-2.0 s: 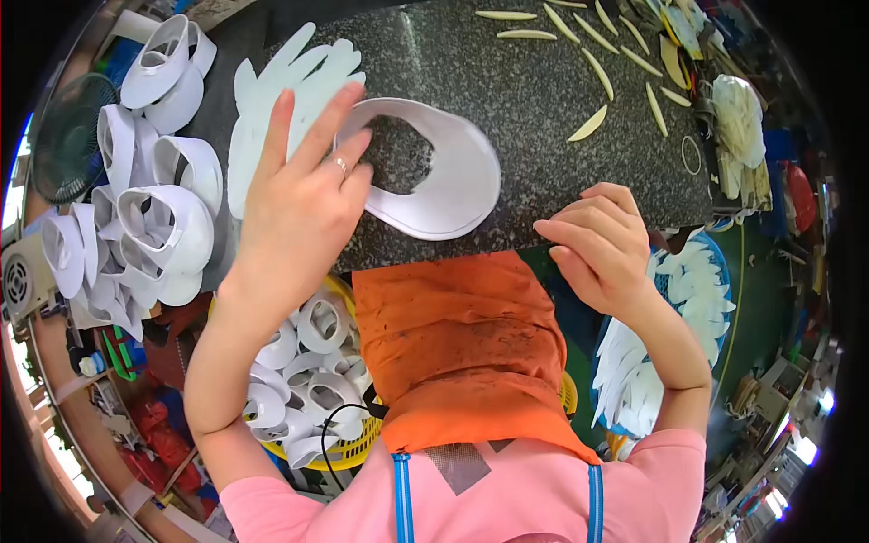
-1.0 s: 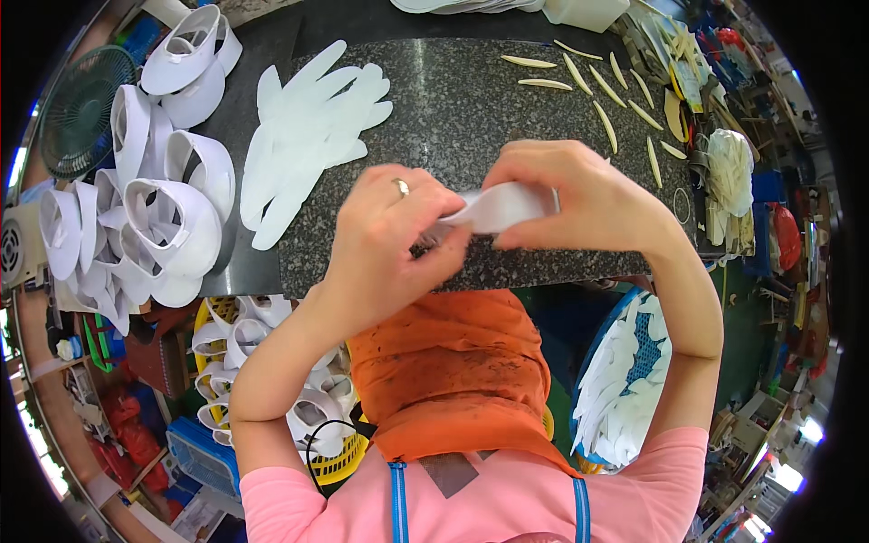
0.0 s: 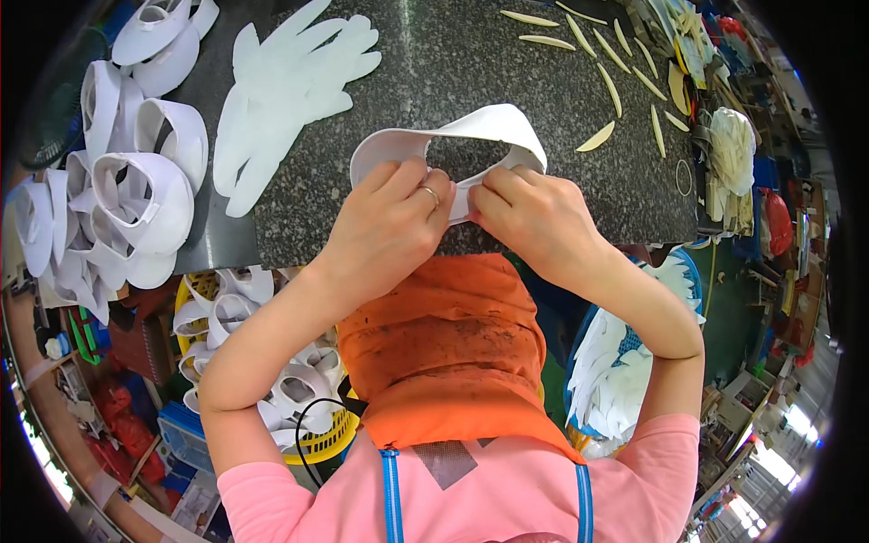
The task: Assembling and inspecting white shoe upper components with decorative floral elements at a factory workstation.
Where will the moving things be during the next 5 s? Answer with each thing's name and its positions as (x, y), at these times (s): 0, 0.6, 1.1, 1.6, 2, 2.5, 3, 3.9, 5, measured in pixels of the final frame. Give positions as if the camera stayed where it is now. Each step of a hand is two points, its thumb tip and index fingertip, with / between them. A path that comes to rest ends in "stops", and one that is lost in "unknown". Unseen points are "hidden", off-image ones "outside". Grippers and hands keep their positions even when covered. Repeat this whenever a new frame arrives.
white shoe upper with rhinestone bow: (448, 152) (447, 152) (453, 174) (450, 194) (439, 176) (474, 155) (471, 171) (436, 149) (457, 212)
left hand: (428, 221)/(442, 191) (441, 196)/(445, 184) (432, 224)/(442, 202) (397, 290)/(410, 254) (422, 288)/(441, 242) (475, 269)/(465, 257) (513, 285)/(493, 278) (398, 242)/(411, 182) (390, 155)/(418, 173)
right hand: (494, 216)/(499, 212) (488, 198)/(489, 189) (494, 235)/(475, 205) (505, 262)/(486, 221) (507, 212)/(502, 196) (502, 190)/(481, 190) (481, 123)/(461, 166) (535, 121)/(523, 159) (488, 142)/(470, 155)

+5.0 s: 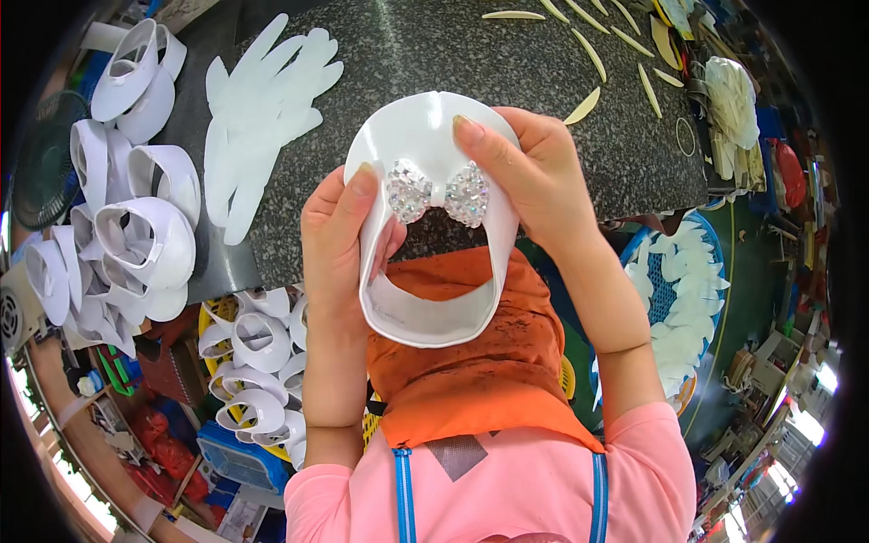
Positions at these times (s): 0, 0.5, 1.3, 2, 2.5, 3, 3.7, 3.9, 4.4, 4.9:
white shoe upper with rhinestone bow: (434, 210) (381, 176) (429, 113) (434, 134) (388, 103) (394, 120) outside outside outside outside
white glossy shoe upper with loose lining: (145, 244) (145, 244) (145, 244) (145, 244) (145, 244) (145, 244) (145, 244) (145, 244) (137, 245) (315, 213)
left hand: (358, 166)/(390, 177) (379, 236)/(400, 177) (475, 222)/(460, 171) (508, 221)/(514, 195) (525, 163)/(503, 168) (425, 122)/(389, 92) (302, 180)/(287, 147) (201, 162)/(183, 144) (181, 254)/(155, 247) (288, 285)/(320, 205)
right hand: (449, 135)/(441, 149) (520, 111)/(513, 82) (580, 75)/(518, 85) (559, 58)/(527, 106) (543, 104)/(515, 119) (569, 79)/(559, 129) outside outside outside (324, 63)/(315, 56)

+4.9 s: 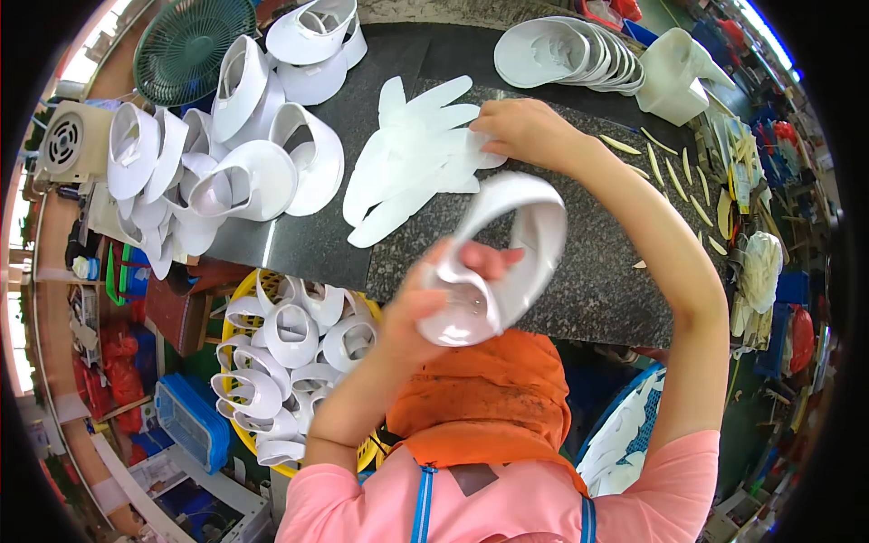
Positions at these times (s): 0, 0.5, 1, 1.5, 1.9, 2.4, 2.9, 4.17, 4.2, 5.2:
white glossy shoe upper with loose lining: (492, 261) (510, 284) (510, 284) (510, 284) (511, 294) (518, 290) (522, 287) (596, 311) (602, 308) (608, 271)
long white reinforcement strip: hidden (444, 144) (440, 24) (514, 277) (507, 253) (498, 252) (512, 257) hidden hidden hidden
left hand: (438, 300)/(477, 254) (465, 200)/(460, 159) (457, 164)/(454, 157) (463, 227)/(477, 247) (474, 237)/(468, 232) (467, 238)/(459, 237) (470, 267)/(487, 236) (547, 296)/(558, 285) (547, 299)/(561, 288) (501, 257)/(507, 206)
right hand: (488, 138)/(482, 127) (497, 147)/(483, 136) outside (556, 251)/(547, 255) (550, 240)/(552, 254) (535, 240)/(548, 248) (531, 268)/(532, 241) (625, 262)/(616, 270) (625, 244)/(616, 258) (589, 226)/(575, 212)

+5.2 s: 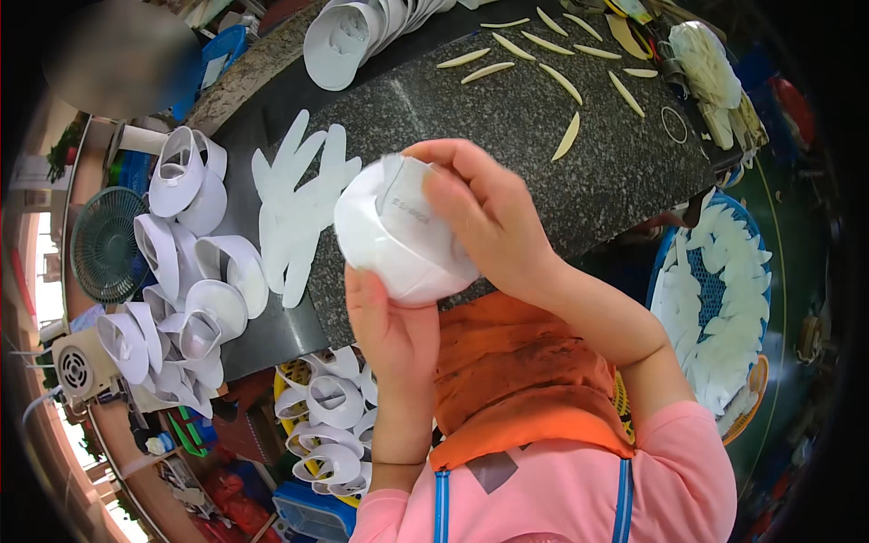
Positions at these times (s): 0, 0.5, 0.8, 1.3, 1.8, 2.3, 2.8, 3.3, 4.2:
white glossy shoe upper with loose lining: (405, 233) (384, 222) (469, 206) (494, 219) (511, 211) (533, 199) (520, 196) (511, 192) (488, 234)
pale yellow crescent insert: (568, 137) (558, 140) (602, 178) (499, 254) (515, 241) hidden hidden hidden hidden
left hand: (361, 270)/(364, 211) (473, 267)/(457, 233) (506, 283)/(507, 260) (525, 309)/(523, 277) (528, 295)/(526, 275) (533, 283)/(532, 257) (533, 282)/(536, 255) (530, 278)/(529, 256) (438, 335)/(460, 301)
right hand: (423, 177)/(413, 171) (558, 122)/(553, 105) (593, 193)/(593, 179) (524, 248)/(526, 242) (534, 240)/(535, 229) (566, 233)/(566, 222) (549, 237)/(537, 226) (534, 252)/(528, 241) (505, 281)/(503, 269)

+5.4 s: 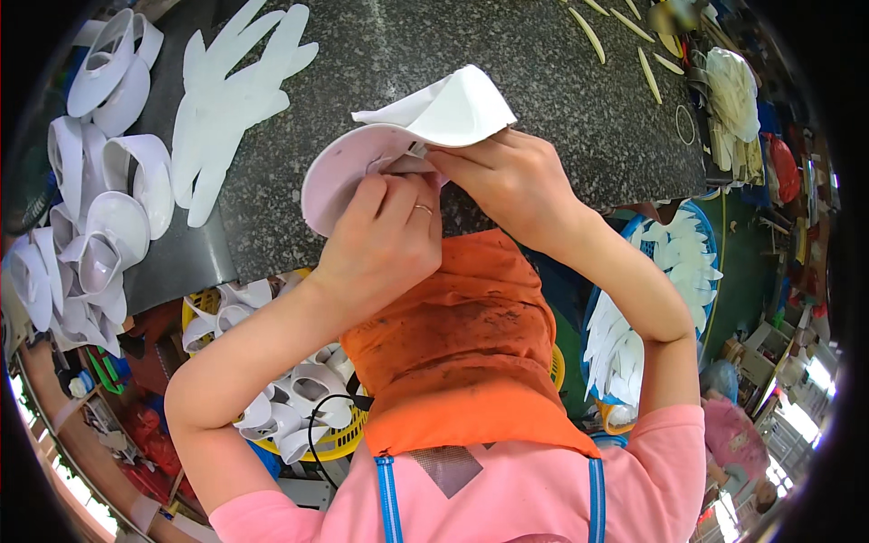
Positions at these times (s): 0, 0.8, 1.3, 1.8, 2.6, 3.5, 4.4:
white glossy shoe upper with loose lining: (407, 138) (386, 118) (335, 154) (374, 160) (374, 164) (356, 161) (376, 154)
left hand: (405, 217)/(419, 179) (305, 193)/(366, 168) (311, 237)/(322, 217) (350, 235)/(355, 211) (362, 228)/(369, 207) (413, 265)/(428, 243) (399, 238)/(418, 206)
right hand: (461, 182)/(449, 165) (374, 167)/(379, 153) (379, 219)/(388, 208) (434, 204)/(422, 206) (430, 214)/(417, 199) (455, 247)/(430, 208) (467, 231)/(444, 192)

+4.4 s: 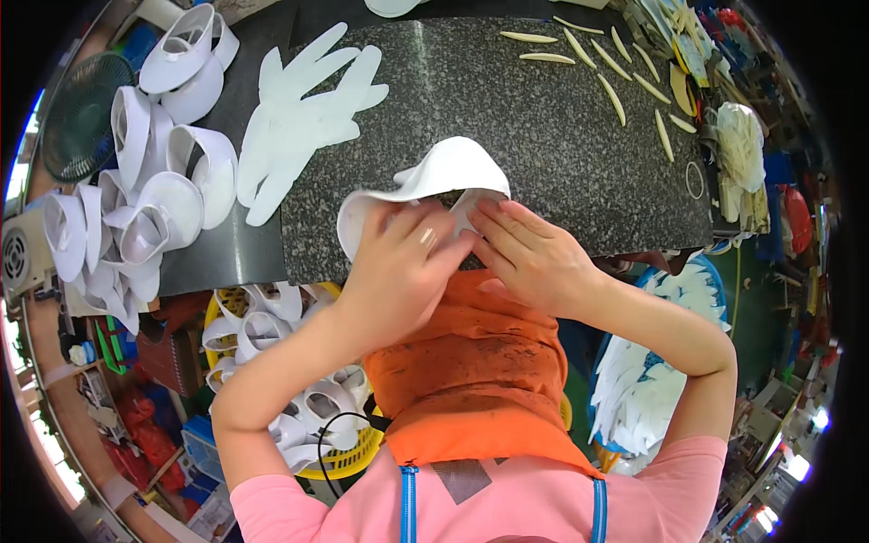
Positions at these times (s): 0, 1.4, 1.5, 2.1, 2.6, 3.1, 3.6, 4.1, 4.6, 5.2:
white glossy shoe upper with loose lining: (428, 190) (457, 184) (458, 185) (453, 193) (459, 193) (457, 203) (455, 211) (453, 191) (383, 160) (376, 204)
left hand: (441, 265)/(460, 240) (453, 275)/(456, 245) (451, 271)/(455, 241) (450, 270)/(454, 258) (447, 247)/(451, 227) (422, 265)/(433, 250) (424, 270)/(445, 250) (363, 239)/(375, 223) (353, 227)/(353, 184) (338, 266)/(348, 238)
right hand: (498, 267)/(482, 230) (504, 240)/(486, 219) (504, 245)/(485, 226) (476, 233)/(467, 211) (486, 252)/(478, 239) (501, 268)/(485, 255) (539, 292)/(519, 268) (441, 247)/(442, 211) (390, 217)/(394, 215) (399, 240)/(388, 228)

